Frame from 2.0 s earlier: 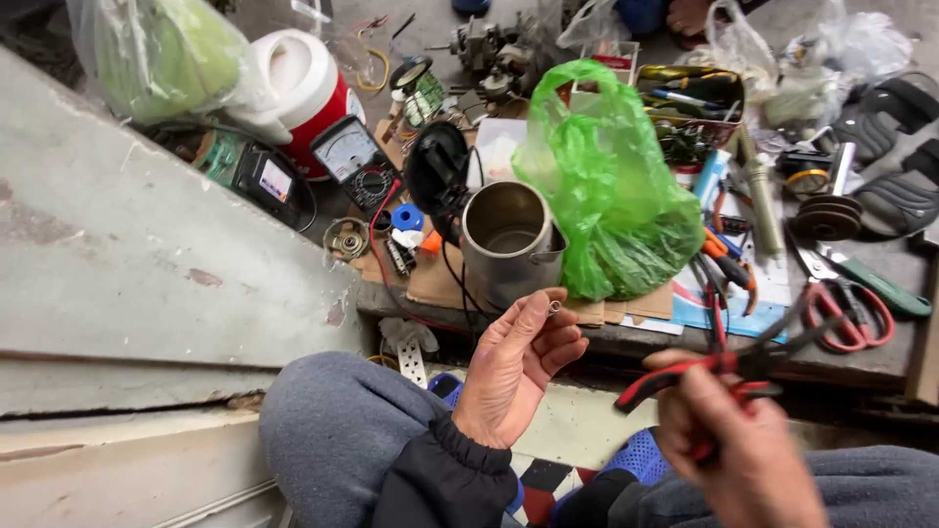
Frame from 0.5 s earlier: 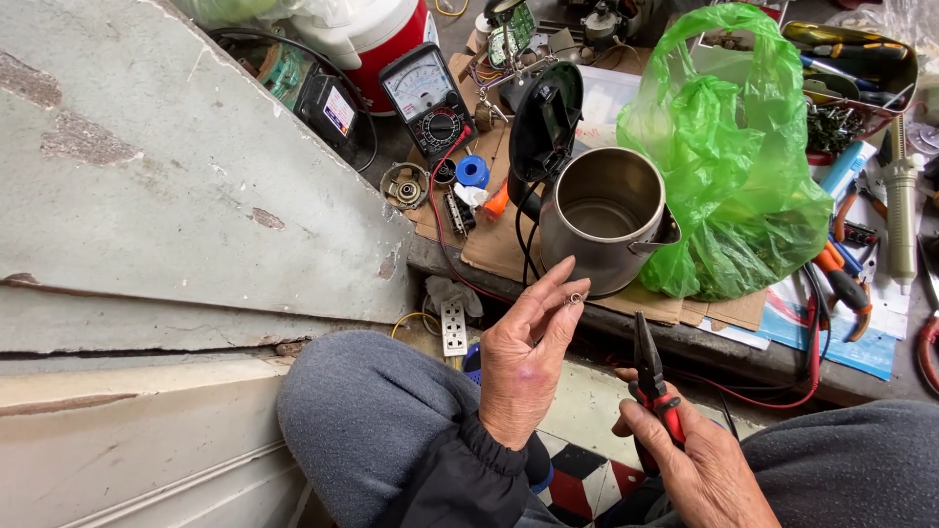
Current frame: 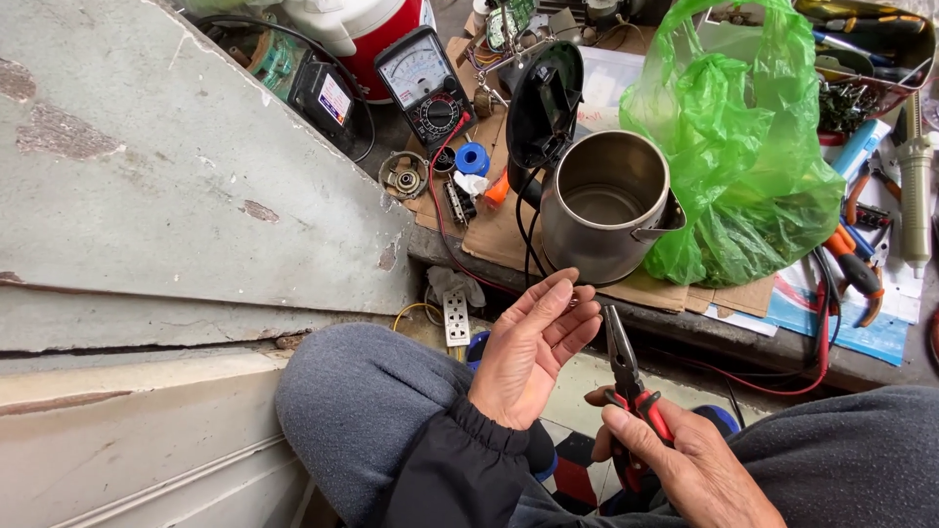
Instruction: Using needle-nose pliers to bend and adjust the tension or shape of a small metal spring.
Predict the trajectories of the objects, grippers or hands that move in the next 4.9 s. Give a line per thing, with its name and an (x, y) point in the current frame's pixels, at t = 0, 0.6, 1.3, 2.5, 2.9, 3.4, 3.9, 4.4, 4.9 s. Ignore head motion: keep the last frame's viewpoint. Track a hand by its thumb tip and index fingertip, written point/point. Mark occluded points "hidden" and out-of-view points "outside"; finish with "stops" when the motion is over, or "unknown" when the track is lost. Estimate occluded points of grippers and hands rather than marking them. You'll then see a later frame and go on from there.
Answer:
red and black needle-nose pliers: (632, 396) (613, 399) (615, 398) (629, 398) (626, 409) (631, 410) (638, 407) (644, 416) (632, 415)
small metal spring: (574, 298) (580, 311) (582, 308) (590, 306) (580, 309) (582, 315) (582, 319) (595, 324) (589, 322)
left hand: (558, 294)/(571, 276) (565, 301)/(572, 288) (565, 302)/(574, 286) (571, 309)/(599, 289) (572, 319)/(598, 316) (574, 328)/(589, 327) (576, 330)/(588, 330) (579, 328)/(612, 314) (575, 323)/(606, 326)
right hand: (615, 412)/(591, 425) (598, 413)/(565, 430) (601, 411)/(568, 421) (623, 412)/(614, 455) (619, 421)/(615, 471) (614, 429)/(619, 473) (618, 432)/(629, 446) (629, 433)/(637, 487) (621, 431)/(622, 482)

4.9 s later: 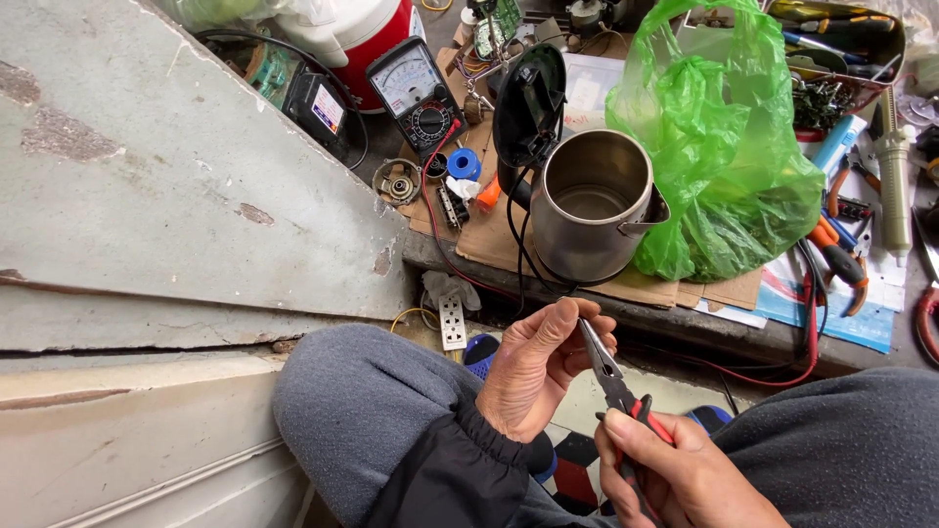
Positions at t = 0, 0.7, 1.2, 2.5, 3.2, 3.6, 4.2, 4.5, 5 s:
red and black needle-nose pliers: (622, 400) (629, 395) (632, 394) (632, 393) (638, 389) (636, 390) (636, 385) (631, 387) (630, 396)
small metal spring: (577, 311) (576, 314) (580, 312) (570, 309) (584, 306) (580, 309) (577, 313) (568, 320) (571, 330)
left hand: (562, 311)/(592, 314) (574, 317)/(593, 317) (574, 312)/(600, 309) (557, 305)/(567, 297) (577, 322)/(586, 300) (569, 319)/(577, 287) (569, 328)/(572, 294) (571, 339)/(574, 300) (567, 347)/(570, 303)
right hand: (611, 416)/(614, 466) (615, 418)/(628, 434) (616, 415)/(636, 442) (612, 400)/(608, 462) (617, 396)/(611, 451) (614, 403)/(609, 455) (625, 410)/(626, 364) (621, 415)/(622, 373) (620, 424)/(616, 384)

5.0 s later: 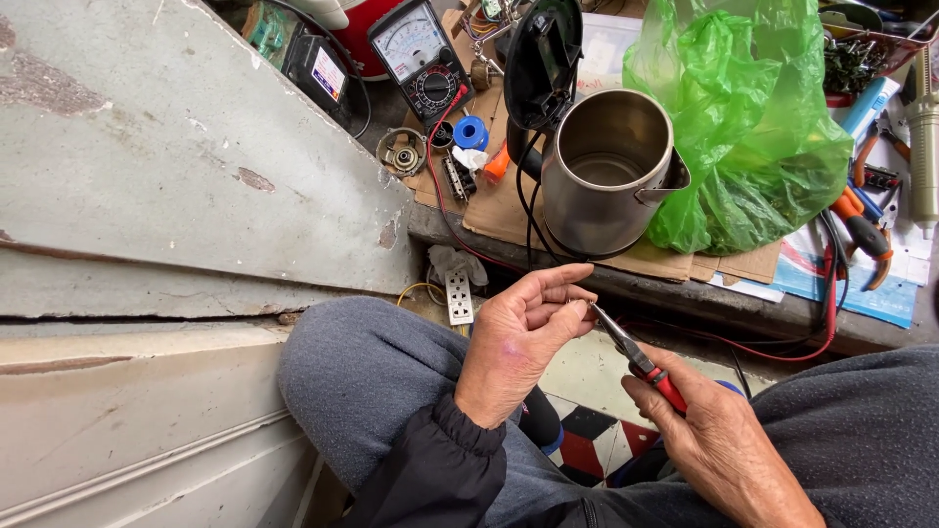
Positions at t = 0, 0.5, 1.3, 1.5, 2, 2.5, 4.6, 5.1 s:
left hand: (582, 317)/(586, 272) (578, 307)/(590, 276) (571, 298)/(593, 298) (574, 300)/(596, 302) (576, 302)/(593, 303) (572, 305)/(584, 302) (612, 22)/outside (590, 33)/outside
right hand: (635, 396)/(631, 356) (622, 390)/(605, 381) (615, 395)/(590, 387) (617, 398)/(594, 397) (621, 396)/(595, 397) (624, 400)/(601, 409) unknown

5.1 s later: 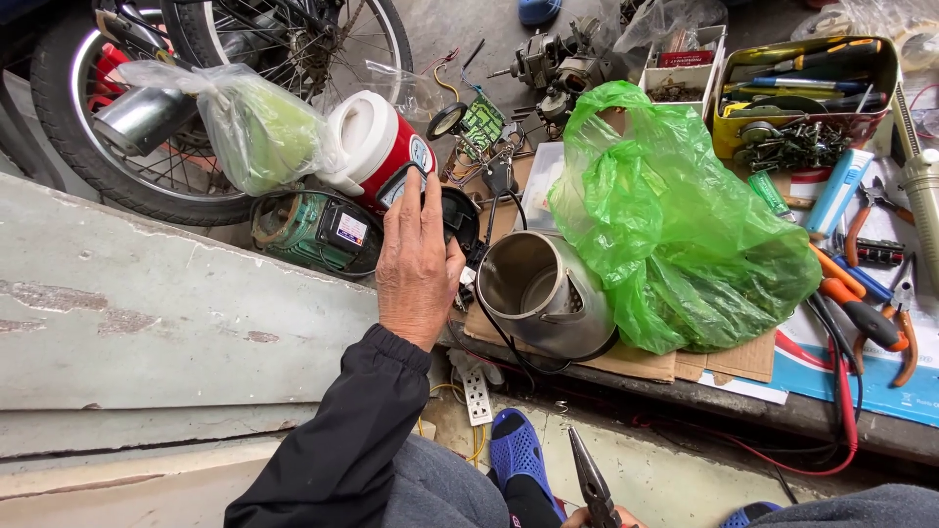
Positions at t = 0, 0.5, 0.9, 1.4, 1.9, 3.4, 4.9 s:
red and black needle-nose pliers: hidden (604, 518) (626, 512) (651, 515) (672, 495) (705, 496) (621, 497)
small metal spring: hidden (564, 417) (584, 406) (586, 409) (602, 401) (596, 440) (610, 424)
left hand: (444, 240)/(435, 175) (428, 265)/(419, 199) (472, 332)/(466, 294) (562, 427)/(599, 423) (567, 414)/(595, 400) (583, 453)/(586, 439) (605, 444)/(605, 424)

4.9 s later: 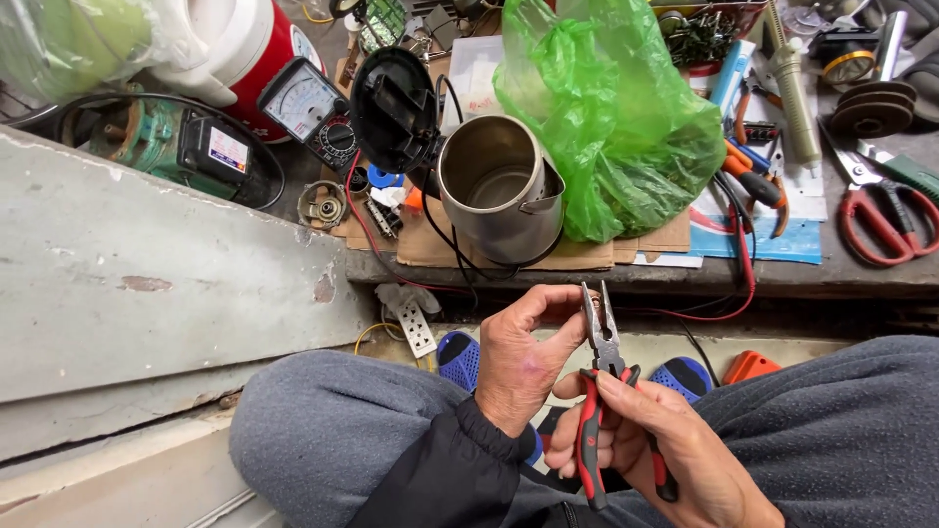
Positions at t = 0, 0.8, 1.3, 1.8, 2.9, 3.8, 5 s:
red and black needle-nose pliers: (609, 370) (603, 375) (602, 373) (602, 375) (591, 378) (595, 379) (599, 381)
small metal spring: (594, 299) (584, 306) (584, 306) (582, 307) (581, 308) stops
left hand: (590, 320)/(588, 301) (580, 324)/(580, 304) (580, 324)/(581, 304) (580, 324)/(588, 302) (582, 326)/(575, 309) (583, 328)/(574, 319) (587, 329)/(583, 317)
right hand: (611, 376)/(560, 396) (601, 381)/(552, 398) (598, 379)/(555, 401) (590, 385)/(578, 427) (593, 387)/(545, 405) (587, 388)/(559, 429) (568, 411)/(570, 447)

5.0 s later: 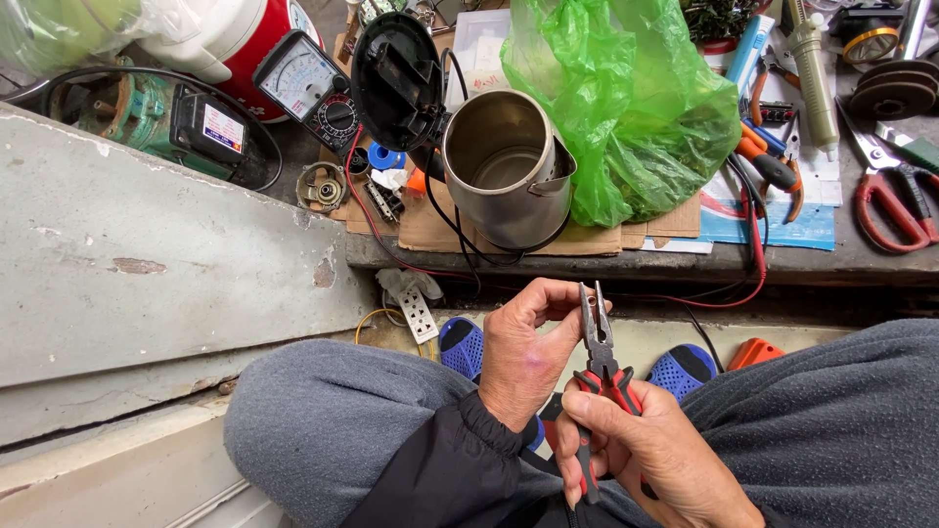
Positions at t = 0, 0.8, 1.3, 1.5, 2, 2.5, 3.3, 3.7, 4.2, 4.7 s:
red and black needle-nose pliers: (603, 368) (602, 369) (602, 368) (603, 368) (604, 376) (607, 373) (608, 369) (625, 368) (593, 375) (598, 373)
left hand: (592, 316)/(588, 304) (592, 316)/(590, 302) (590, 315)/(590, 301) (591, 314)/(592, 301) (591, 314)/(598, 287) (592, 313)/(600, 287) (594, 314)/(603, 289) (600, 313)/(600, 295) (591, 313)/(586, 301) (600, 311)/(581, 308)
right hand: (571, 399)/(573, 435) (571, 397)/(575, 441) (572, 395)/(574, 437) (572, 395)/(574, 437) (594, 382)/(550, 409) (600, 382)/(552, 407) (581, 388)/(577, 425) (613, 378)/(570, 412) (590, 392)/(542, 417) (590, 384)/(559, 427)

